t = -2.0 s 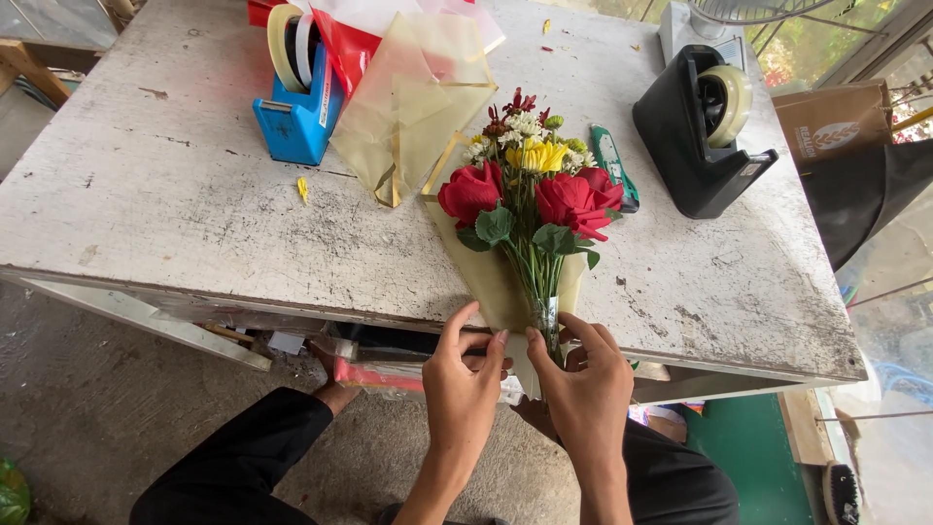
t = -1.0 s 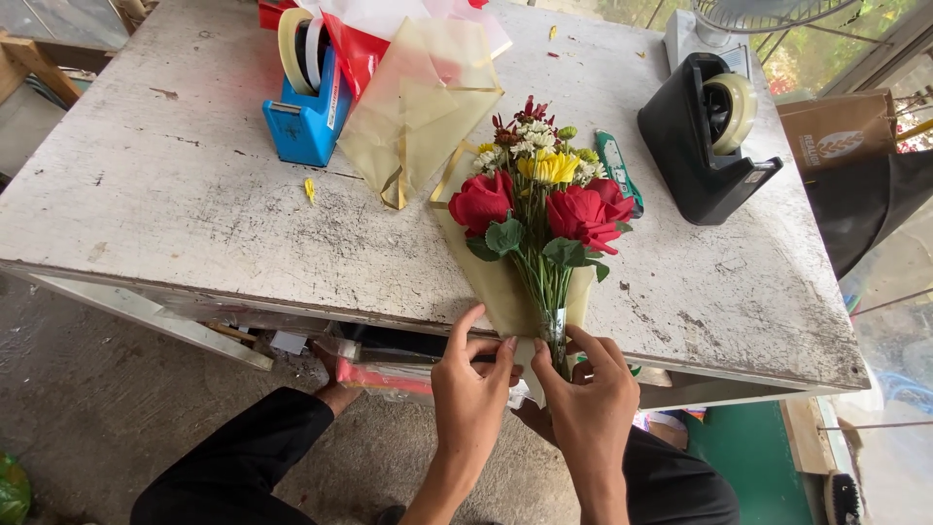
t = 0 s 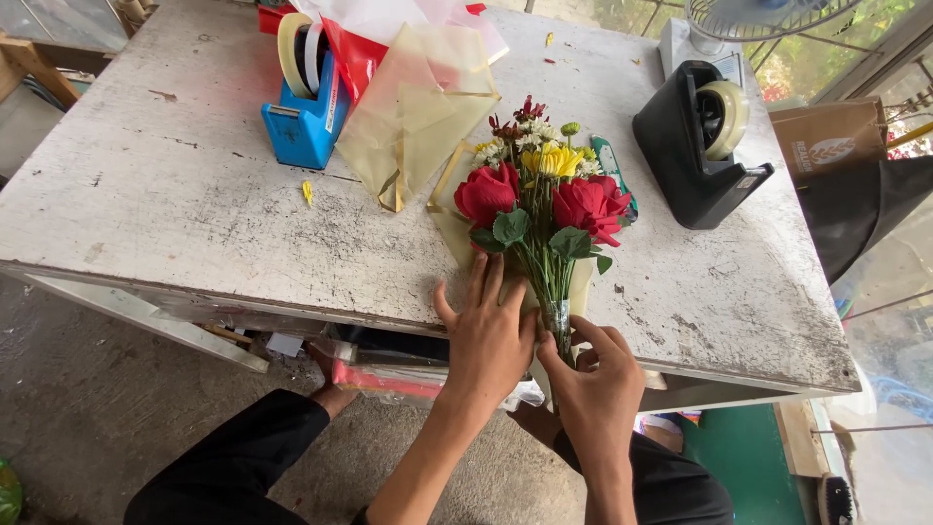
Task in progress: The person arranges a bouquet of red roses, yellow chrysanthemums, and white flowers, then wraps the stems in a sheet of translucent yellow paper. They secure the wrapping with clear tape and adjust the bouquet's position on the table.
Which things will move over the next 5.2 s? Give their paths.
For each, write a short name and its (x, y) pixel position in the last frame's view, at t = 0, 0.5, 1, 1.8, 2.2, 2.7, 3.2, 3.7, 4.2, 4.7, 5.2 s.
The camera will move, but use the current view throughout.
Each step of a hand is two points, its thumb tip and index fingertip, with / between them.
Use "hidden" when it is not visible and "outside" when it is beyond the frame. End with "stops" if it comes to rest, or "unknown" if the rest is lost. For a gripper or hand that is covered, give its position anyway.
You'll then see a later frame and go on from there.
left hand: (536, 311)/(530, 289) (534, 315)/(519, 280) (537, 321)/(523, 277) (529, 318)/(528, 287) (521, 335)/(495, 383) (529, 332)/(511, 379) (516, 277)/(495, 318) (489, 236)/(454, 249) (480, 244)/(464, 259) (514, 285)/(499, 311) (526, 289)/(494, 305)

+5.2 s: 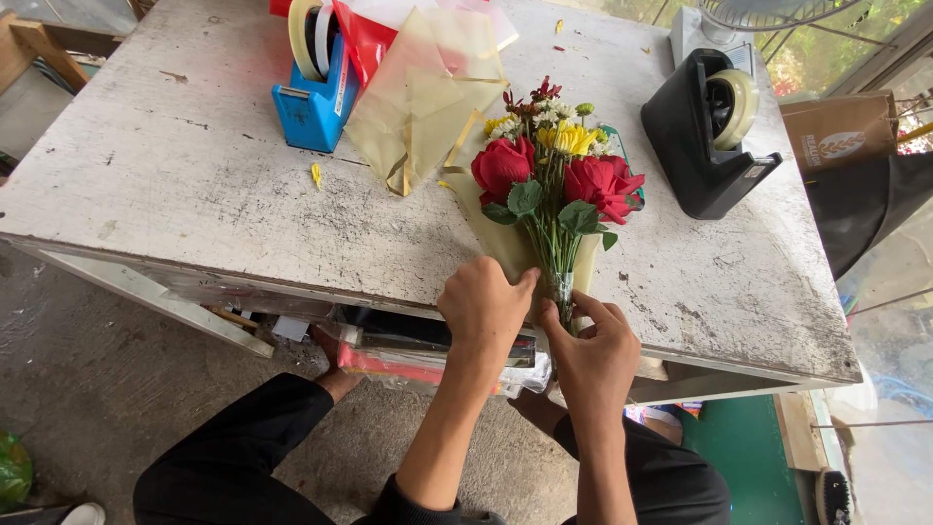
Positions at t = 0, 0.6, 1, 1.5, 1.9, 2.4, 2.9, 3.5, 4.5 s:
left hand: (531, 273)/(499, 288) (517, 271)/(510, 297) (525, 268)/(507, 287) (530, 295)/(511, 330) (519, 276)/(508, 296) (535, 301)/(520, 323) (533, 298)/(523, 324) (545, 300)/(550, 308) (586, 289)/(547, 327)
right hand: (547, 305)/(573, 293) (549, 303)/(575, 292) (547, 303)/(575, 292) (550, 306)/(570, 292) (548, 304)/(574, 292) (550, 304)/(576, 290) (558, 303)/(576, 289) (560, 304)/(576, 289) (563, 321)/(563, 314)

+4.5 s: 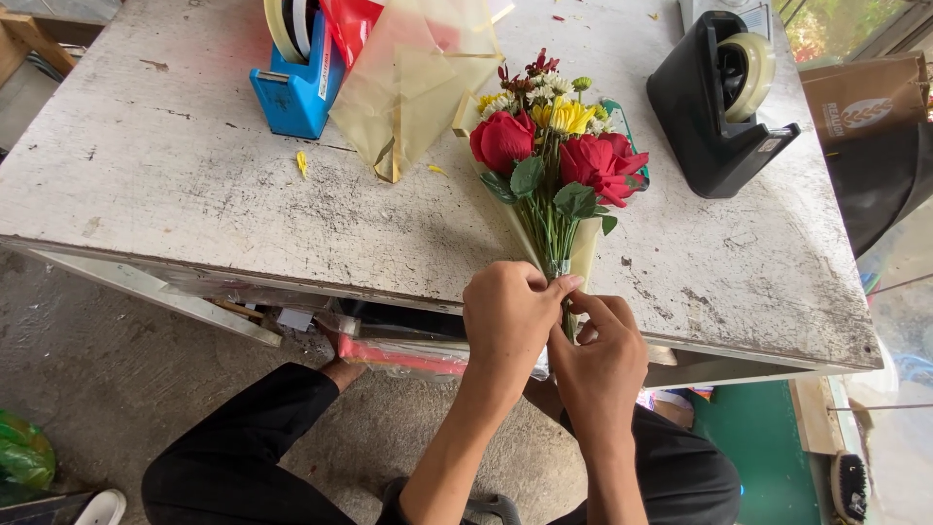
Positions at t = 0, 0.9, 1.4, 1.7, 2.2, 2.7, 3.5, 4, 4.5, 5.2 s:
left hand: (581, 276)/(540, 318) (558, 276)/(550, 298) (560, 277)/(552, 302) (561, 278)/(552, 301) (562, 281)/(552, 297) (563, 281)/(551, 294) (563, 281)/(552, 297) (561, 277)/(549, 298) (563, 278)/(551, 296) (569, 272)/(532, 307)
right hand: (557, 310)/(557, 303) (575, 277)/(588, 275) (578, 271)/(581, 274) (583, 257)/(583, 269) (582, 244)/(597, 246) (595, 229)/(607, 234) (577, 281)/(585, 293) (571, 291)/(575, 283) (572, 288)/(576, 280) (540, 322)/(562, 281)

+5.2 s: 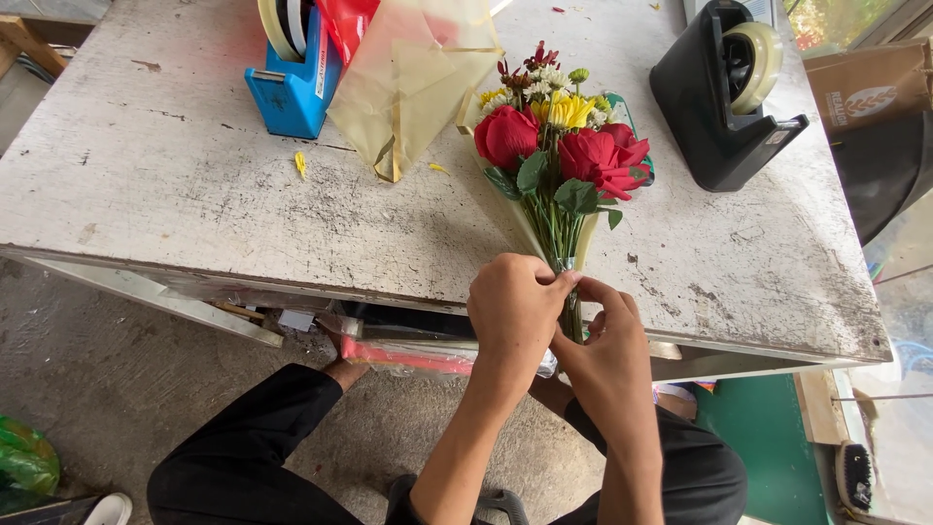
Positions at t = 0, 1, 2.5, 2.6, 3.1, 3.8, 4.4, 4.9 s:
bouquet of red roses with yellow and white flowers: (558, 172) (556, 175) (573, 190) (572, 190) (570, 188) (576, 190) (602, 187) (596, 189)
translucent yellow wrapping sheet with gold trim: (534, 226) (528, 224) (471, 196) (471, 196) (469, 197) (471, 200) (496, 217) (493, 220)
left hand: (576, 271)/(539, 307) (564, 271)/(554, 294) (642, 245)/(660, 246) (647, 242)/(659, 244) (645, 242)/(659, 243) (657, 241)/(670, 247) (698, 227)/(707, 235) (695, 235)/(704, 246)
right hand: (548, 322)/(569, 280) (543, 298)/(579, 282) (643, 287)/(657, 259) (645, 287)/(661, 262) (643, 291)/(666, 272) (652, 284)/(671, 259) (796, 145)/(843, 114) (783, 143)/(767, 130)

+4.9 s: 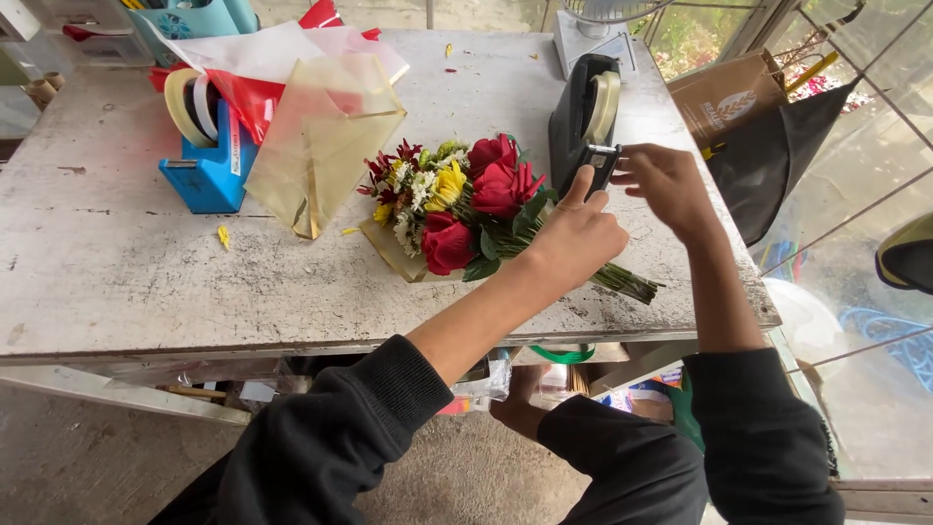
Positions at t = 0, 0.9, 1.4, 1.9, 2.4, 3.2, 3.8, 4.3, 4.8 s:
bouquet of red roses with yellow and white flowers: (493, 219) (487, 208) (485, 206) (483, 205) (483, 200) (478, 194) (477, 190) (482, 194) (485, 198)
translucent yellow wrapping sheet with gold trim: (407, 261) (404, 256) (403, 256) (400, 256) (398, 253) (393, 254) (389, 252) (396, 256) (397, 260)
strip of clear tape: hidden hidden (619, 121) (638, 229) (610, 230) (581, 258) (577, 228) (602, 199) hidden
left hand: (583, 245)/(592, 254) (581, 214)/(587, 228) (578, 209)/(590, 217) (566, 228)/(577, 225) (558, 206)/(576, 204) (558, 209)/(568, 198) (572, 221)/(571, 200) (578, 219)/(584, 196) (573, 222)/(594, 194)
right hand: (628, 158)/(618, 149) (604, 133)/(615, 146) (631, 119)/(635, 139) (657, 292)/(648, 304) (612, 298)/(602, 304) (565, 305)/(562, 314) (579, 237)/(581, 239) (598, 192)/(602, 193) (610, 193)/(608, 186)

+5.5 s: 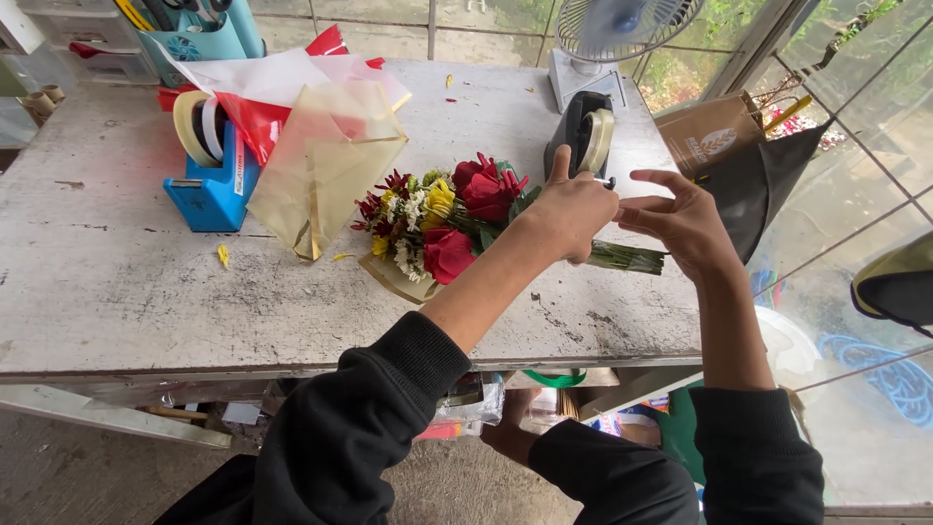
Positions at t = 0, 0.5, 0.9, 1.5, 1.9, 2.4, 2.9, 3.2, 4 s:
left hand: (574, 249)/(588, 230) (578, 252)/(590, 230) (578, 255)/(588, 235) (576, 254)/(585, 234) (576, 252)/(585, 234) (575, 245)/(580, 231) (577, 262)/(580, 254) stops
right hand: (615, 213)/(632, 176) (615, 249)/(662, 177) (611, 274)/(651, 212) (622, 299)/(617, 278) (660, 298)/(659, 268) (604, 189)/(609, 178) (607, 203)/(607, 204) (599, 202)/(607, 186) (600, 188)/(601, 187)

